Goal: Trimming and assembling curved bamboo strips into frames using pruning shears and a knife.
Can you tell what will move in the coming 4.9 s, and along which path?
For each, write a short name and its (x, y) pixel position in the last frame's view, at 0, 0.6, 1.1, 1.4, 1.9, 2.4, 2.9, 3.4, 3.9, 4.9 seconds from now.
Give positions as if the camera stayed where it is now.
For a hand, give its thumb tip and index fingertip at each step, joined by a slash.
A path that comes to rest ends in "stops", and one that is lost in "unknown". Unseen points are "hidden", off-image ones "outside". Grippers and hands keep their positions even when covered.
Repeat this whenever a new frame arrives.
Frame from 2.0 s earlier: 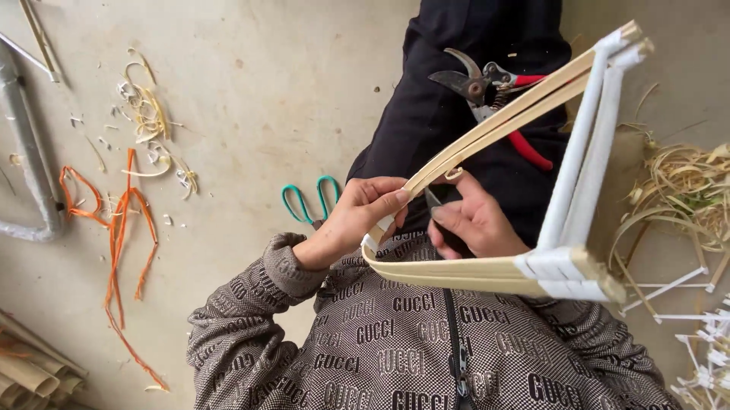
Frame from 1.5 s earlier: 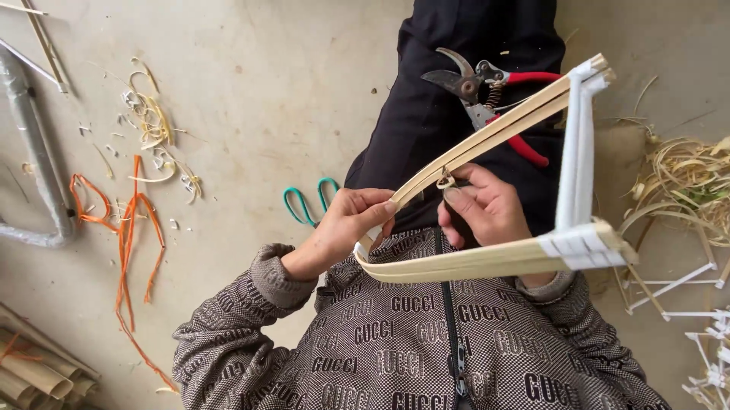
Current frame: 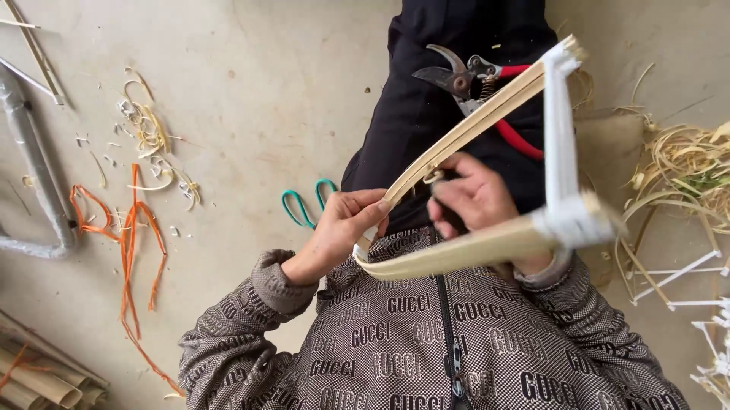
curved bamboo frame with white bindings: (473, 128) (480, 138) (437, 175) (477, 141) (451, 174) (498, 150) (452, 176) (485, 147) (493, 144) (475, 152)
dark knife with wooden handle: (447, 211) (431, 228) (482, 202) (430, 230) (495, 220) (442, 245) (508, 225) (452, 227) (429, 239) (461, 217)
left hand: (386, 204)/(402, 196) (399, 195)/(417, 193) (373, 221)/(387, 225) (394, 198)/(410, 199) (380, 220)/(397, 222) (401, 208)/(424, 202) (383, 224)/(402, 227) (390, 211)/(416, 201) (394, 196)/(410, 203) (383, 215)/(391, 225)
right hand: (433, 191)/(422, 168) (427, 214)/(423, 181) (473, 178)/(468, 156) (423, 215)/(416, 183) (482, 184)/(477, 158) (429, 224)/(427, 184) (499, 181)/(490, 157) (441, 208)/(437, 173) (423, 227)/(424, 170) (452, 195)/(444, 177)

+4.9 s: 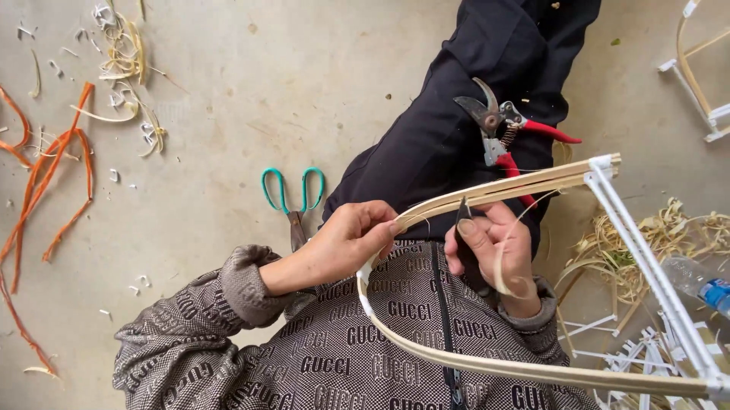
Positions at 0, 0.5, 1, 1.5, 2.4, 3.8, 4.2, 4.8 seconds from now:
curved bamboo frame with white bindings: (502, 190) (470, 206) (461, 218) (491, 204) (475, 208) (441, 166) (452, 153) (437, 101)
dark knife with wooden handle: (467, 245) (502, 257) (477, 257) (441, 260) (444, 255) hidden hidden (482, 110)
left hand: (397, 225)/(399, 237) (403, 234)/(420, 230) (400, 239)/(419, 241) (420, 227)/(433, 230) (402, 230)/(417, 236) (386, 192)/(392, 197) (391, 179)/(402, 181) (404, 139)/(418, 145)
right hand: (465, 223)/(458, 204) (504, 216)/(494, 194) (472, 236)/(466, 233) (440, 250)/(440, 211) (447, 247)/(449, 206) unknown

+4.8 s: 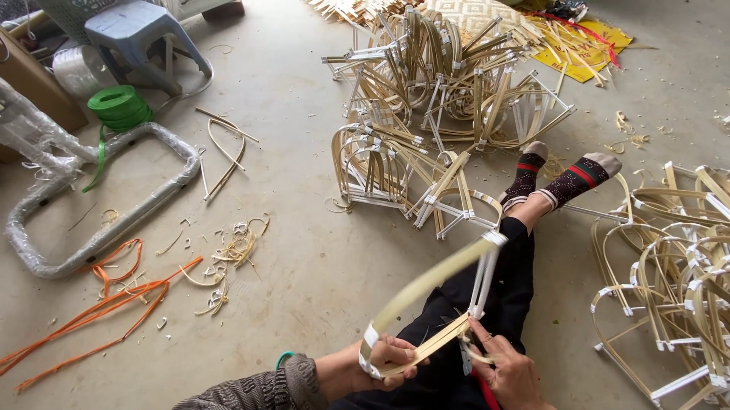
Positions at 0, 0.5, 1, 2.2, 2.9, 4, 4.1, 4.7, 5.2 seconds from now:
curved bamboo frame with white bindings: (439, 336) (457, 298) (436, 251) (444, 316) (474, 318) (472, 399) (481, 401) (497, 388) (487, 386)
dark knife with wooden handle: (465, 355) (557, 313) hidden (459, 369) outside outside outside outside outside
left hand: (413, 354)/(421, 363) (457, 354)/(471, 359) (395, 276)/(395, 260) (405, 338)/(419, 332) (415, 336)/(429, 329) (414, 361)/(432, 368) (411, 363)/(427, 371) (434, 365)/(447, 376) (408, 373)/(419, 388)
right hand: (471, 354)/(474, 317) (547, 303)/(559, 287) unknown

